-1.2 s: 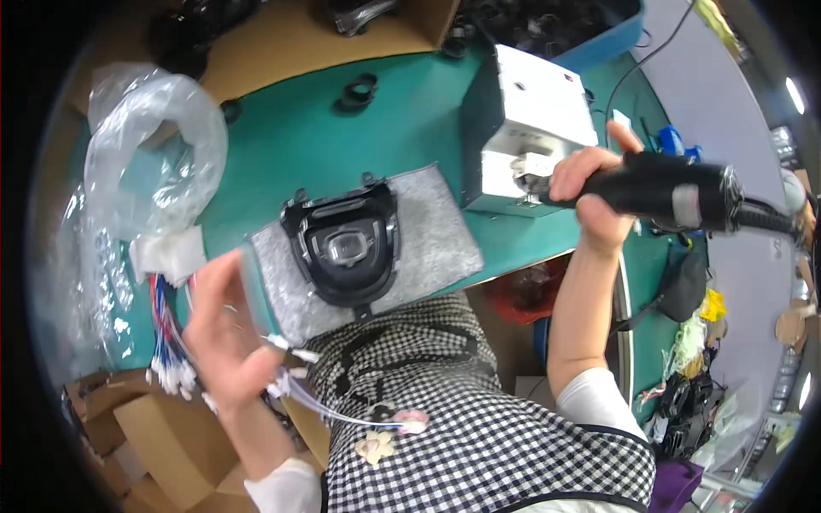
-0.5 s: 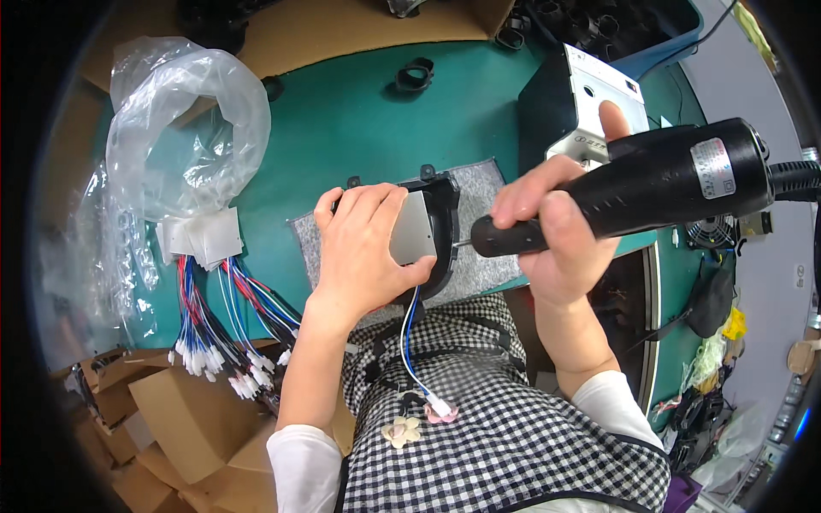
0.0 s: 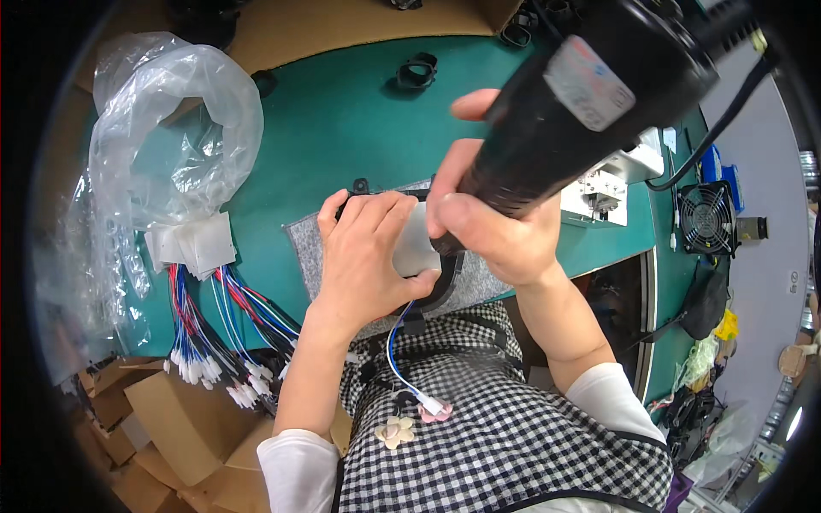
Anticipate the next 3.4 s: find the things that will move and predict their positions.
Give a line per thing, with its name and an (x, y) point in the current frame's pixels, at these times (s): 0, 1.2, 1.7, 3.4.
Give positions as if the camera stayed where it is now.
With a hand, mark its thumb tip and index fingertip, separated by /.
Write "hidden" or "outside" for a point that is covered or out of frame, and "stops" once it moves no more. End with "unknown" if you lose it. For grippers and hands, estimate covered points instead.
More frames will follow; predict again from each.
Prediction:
black electric screwdriver: (558, 122) (729, 211) (702, 249) (543, 209)
silver square plate with coloured wires: (409, 240) (434, 230) stops
black plastic lamp housing: (408, 250) (446, 245) (436, 254) (426, 249)
left hand: (422, 271)/(414, 207) (449, 263)/(432, 198) (457, 273)/(409, 183) (454, 270)/(422, 197)
right hand: (438, 202)/(463, 98) (696, 183)/(727, 157) (684, 245)/(712, 173) (468, 245)/(501, 116)

